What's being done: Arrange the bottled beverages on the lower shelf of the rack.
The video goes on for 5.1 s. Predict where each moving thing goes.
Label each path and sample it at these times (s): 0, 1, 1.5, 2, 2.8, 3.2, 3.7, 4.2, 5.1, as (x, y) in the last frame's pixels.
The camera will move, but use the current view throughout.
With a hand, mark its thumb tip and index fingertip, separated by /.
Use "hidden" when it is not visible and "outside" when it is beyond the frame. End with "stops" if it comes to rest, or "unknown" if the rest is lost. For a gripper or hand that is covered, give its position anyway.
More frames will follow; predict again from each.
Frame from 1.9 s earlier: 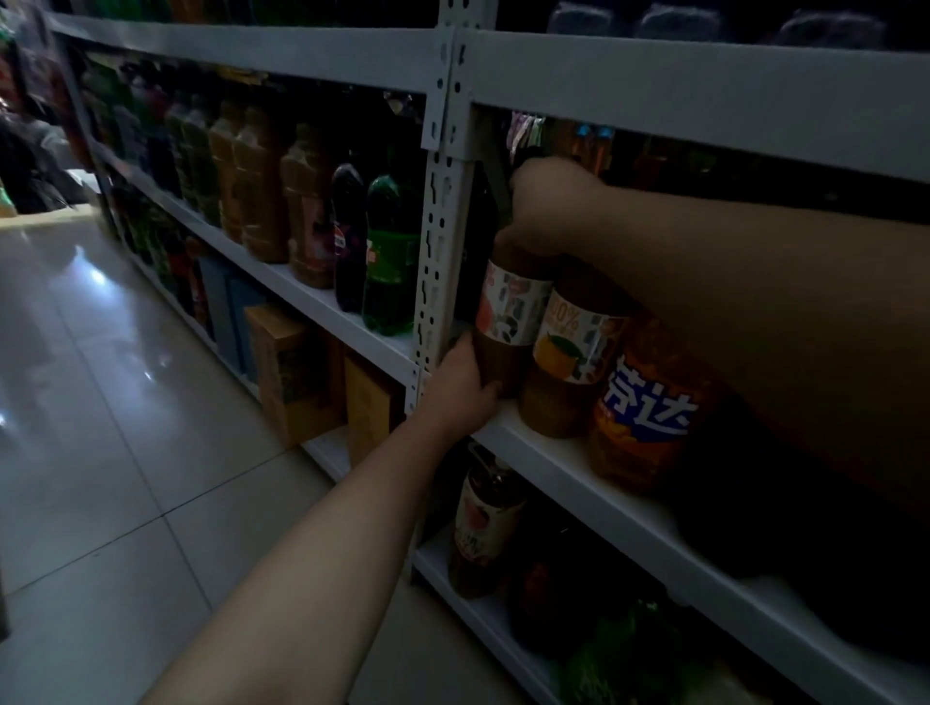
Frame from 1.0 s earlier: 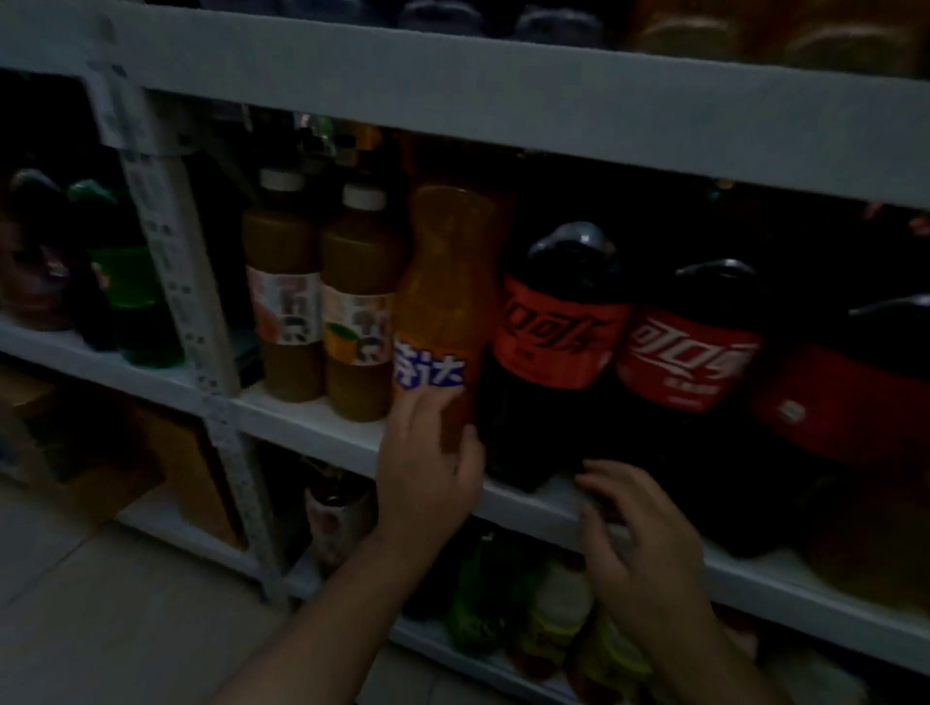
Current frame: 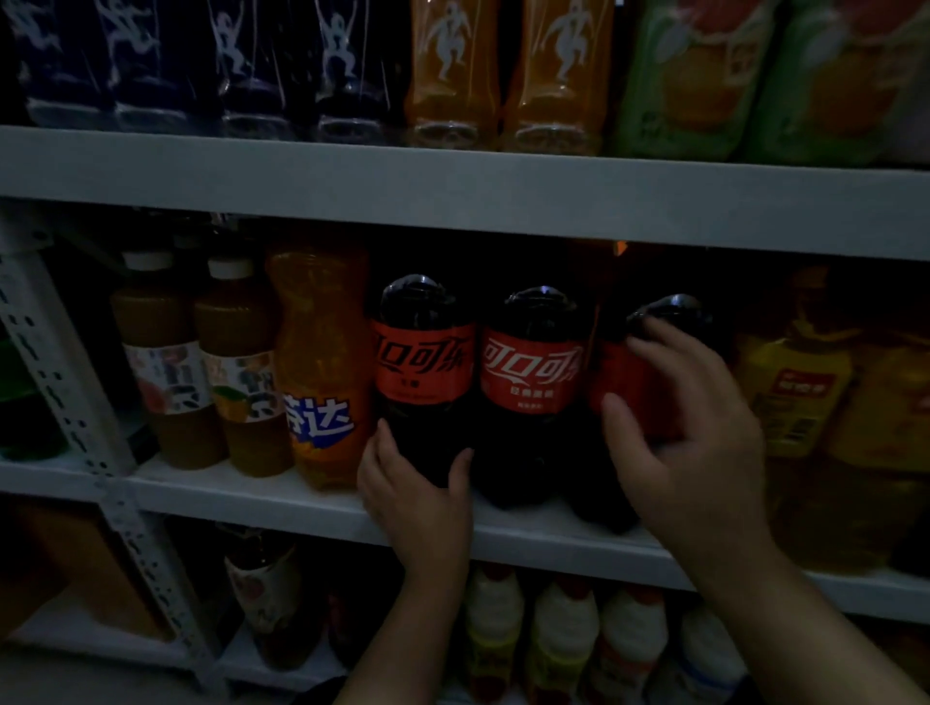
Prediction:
left hand: (466, 446)/(380, 419) (613, 488)/(585, 423) (701, 503)/(594, 423) (662, 491)/(581, 410) (661, 470)/(578, 400) (662, 468)/(581, 414) (656, 466)/(576, 414) (665, 489)/(580, 419) (654, 490)/(578, 431)
right hand: (613, 393)/(632, 338) (615, 343)/(703, 261) (595, 330)/(680, 278) (634, 352)/(664, 274) (633, 352)/(660, 281) (774, 320)/(844, 305) (735, 370)/(811, 304) (717, 369)/(799, 341) (783, 378)/(777, 304)

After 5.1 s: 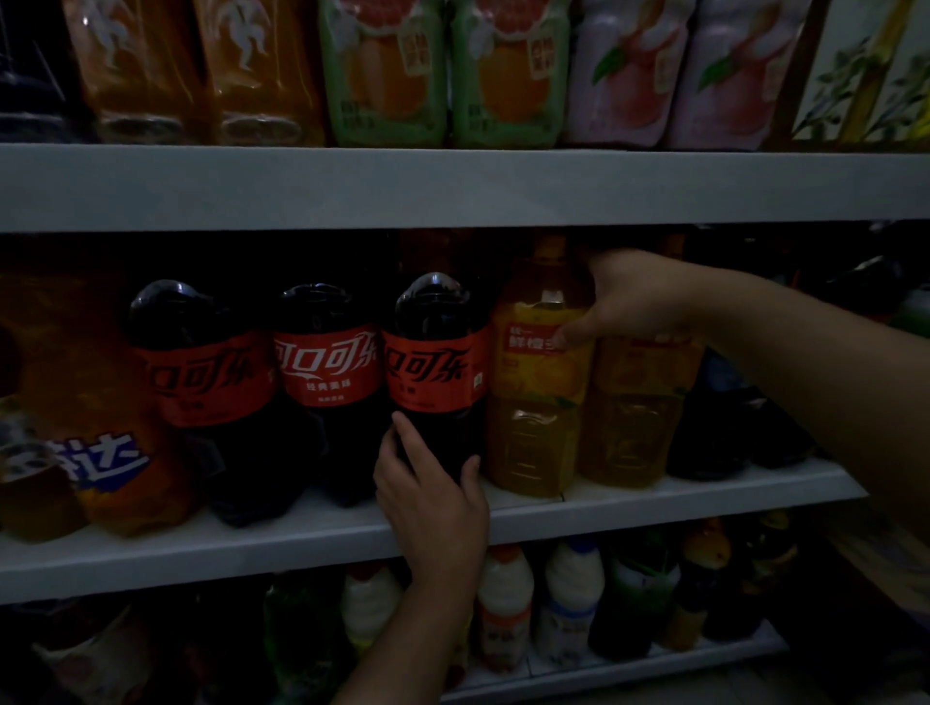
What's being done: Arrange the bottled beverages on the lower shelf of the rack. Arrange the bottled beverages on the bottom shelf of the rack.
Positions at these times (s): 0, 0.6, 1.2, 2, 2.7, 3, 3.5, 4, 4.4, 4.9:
orange juice bottle with yellow label: (642, 375) (642, 375) (652, 367) (644, 365) (620, 387) (620, 387) hidden hidden hidden hidden
left hand: (472, 459)/(394, 417) (505, 477)/(448, 426) (577, 502)/(540, 422) (550, 423)/(537, 362) (273, 198)/(232, 143) unknown
right hand: (544, 338)/(538, 272) (604, 273)/(616, 238) (610, 285)/(654, 276) (643, 300)/(673, 289) (575, 210)/(608, 139) unknown

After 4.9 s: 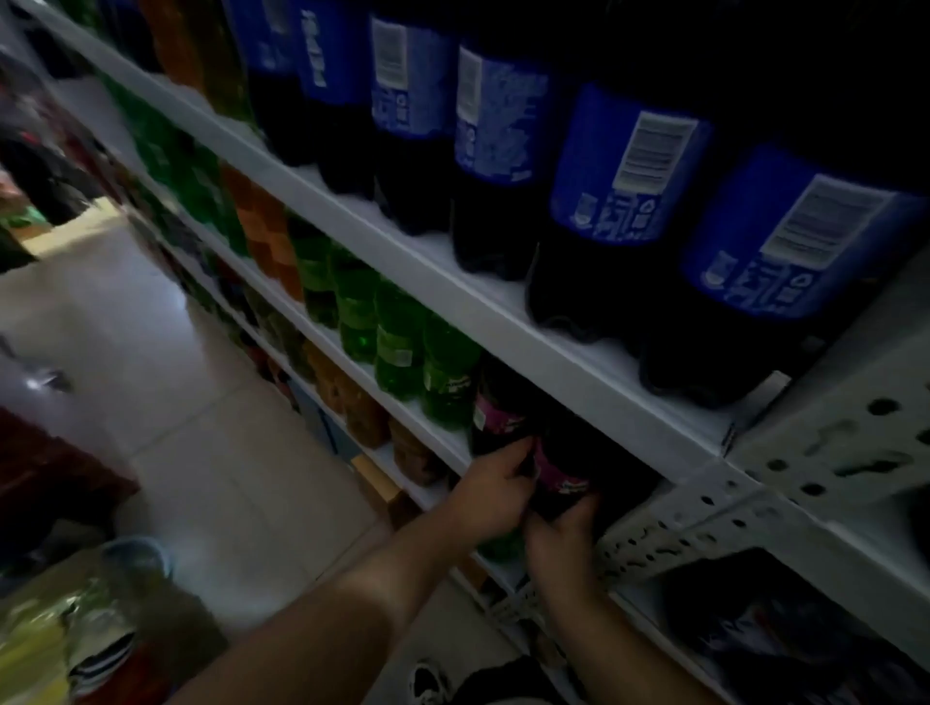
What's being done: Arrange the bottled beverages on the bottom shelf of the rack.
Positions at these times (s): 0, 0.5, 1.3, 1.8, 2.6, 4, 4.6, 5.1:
left hand: (538, 476)/(552, 445) (532, 484)/(566, 453) (517, 504)/(561, 449) (525, 507)/(566, 457) (495, 492)/(538, 470) (469, 436)/(500, 419) (463, 436)/(498, 410) (456, 443)/(495, 414)
right hand: (519, 504)/(568, 463) (522, 482)/(588, 451) (506, 527)/(572, 487) (509, 533)/(578, 485) (520, 522)/(579, 478) (456, 433)/(526, 418) (459, 432)/(516, 404) (448, 443)/(517, 416)

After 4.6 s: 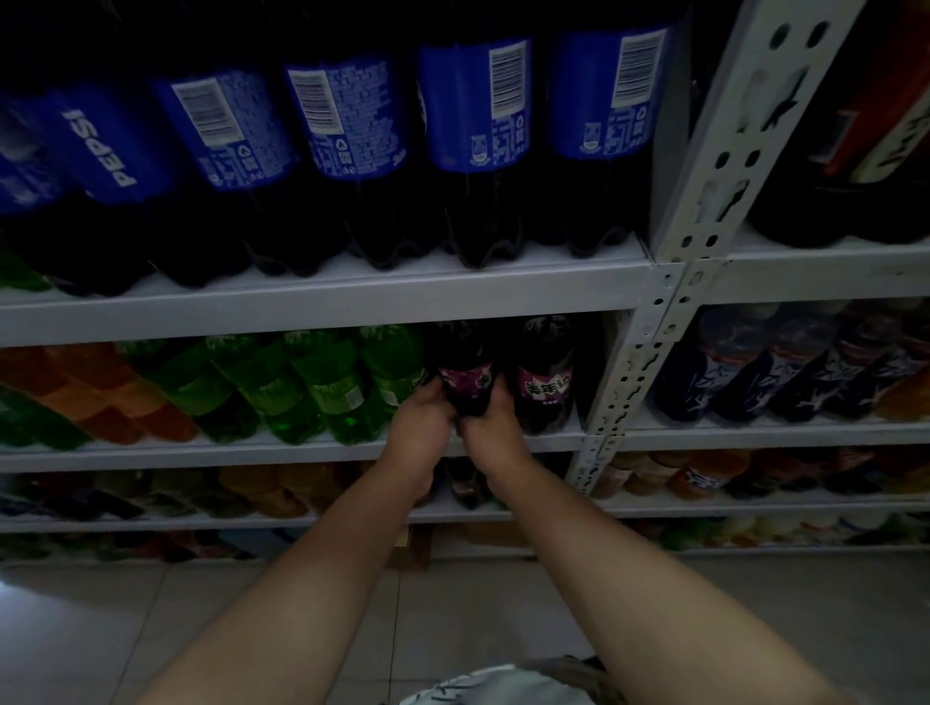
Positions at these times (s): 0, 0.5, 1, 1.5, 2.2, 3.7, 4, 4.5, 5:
left hand: (460, 408)/(468, 370) (459, 419)/(468, 375) (447, 416)/(456, 376) (419, 416)/(427, 397) (371, 429)/(378, 388) (311, 372)/(290, 326) (310, 367)/(275, 342) (321, 377)/(281, 331) (323, 391)/(281, 323)
right hand: (453, 411)/(475, 358) (450, 426)/(482, 366) (455, 436)/(478, 370) (458, 440)/(475, 393) (416, 396)/(422, 353) (370, 360)/(389, 344) (347, 365)/(391, 315) (359, 365)/(388, 315) (356, 370)/(390, 321)

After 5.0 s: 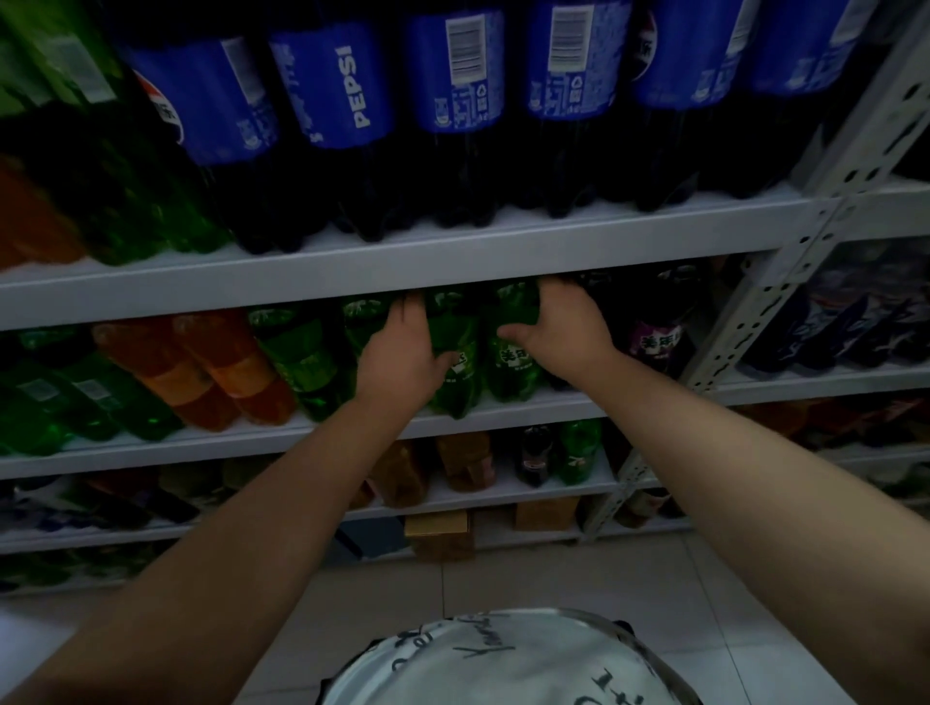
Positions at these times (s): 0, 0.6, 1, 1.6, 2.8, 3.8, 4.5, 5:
green soda bottle: (366, 326) (366, 326) (366, 326) (363, 354) (353, 359) (344, 357) (336, 358) (335, 358)
left hand: (459, 351)/(416, 286) (456, 359)/(417, 290) (360, 388)/(350, 346) (344, 381)/(350, 354) (305, 412)/(287, 378) (320, 387)/(274, 350) stops
right hand: (495, 327)/(522, 280) (516, 322)/(544, 266) (384, 405)/(391, 348) (355, 386)/(383, 328) (348, 389)/(401, 354) stops

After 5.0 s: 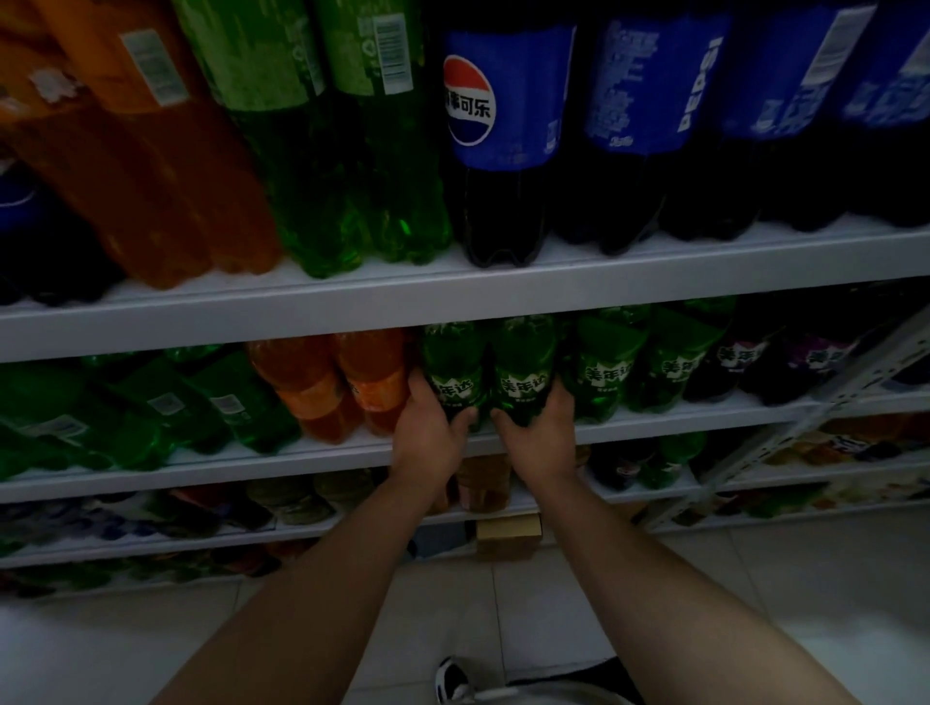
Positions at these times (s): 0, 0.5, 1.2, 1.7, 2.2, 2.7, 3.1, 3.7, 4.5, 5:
green soda bottle: (523, 375) (550, 380) stops
left hand: (471, 403)/(425, 361) (481, 412)/(441, 365) (619, 147)/(486, 53) (573, 172)/(454, 112) (565, 189)/(462, 116) (560, 210)/(471, 128) (561, 208)/(481, 128) (556, 201)/(472, 131) (567, 196)/(480, 123) (563, 193)/(477, 126)
right hand: (494, 405)/(546, 363) (532, 420)/(549, 386) (802, 145)/(884, 61) outside outside outside outside outside outside outside

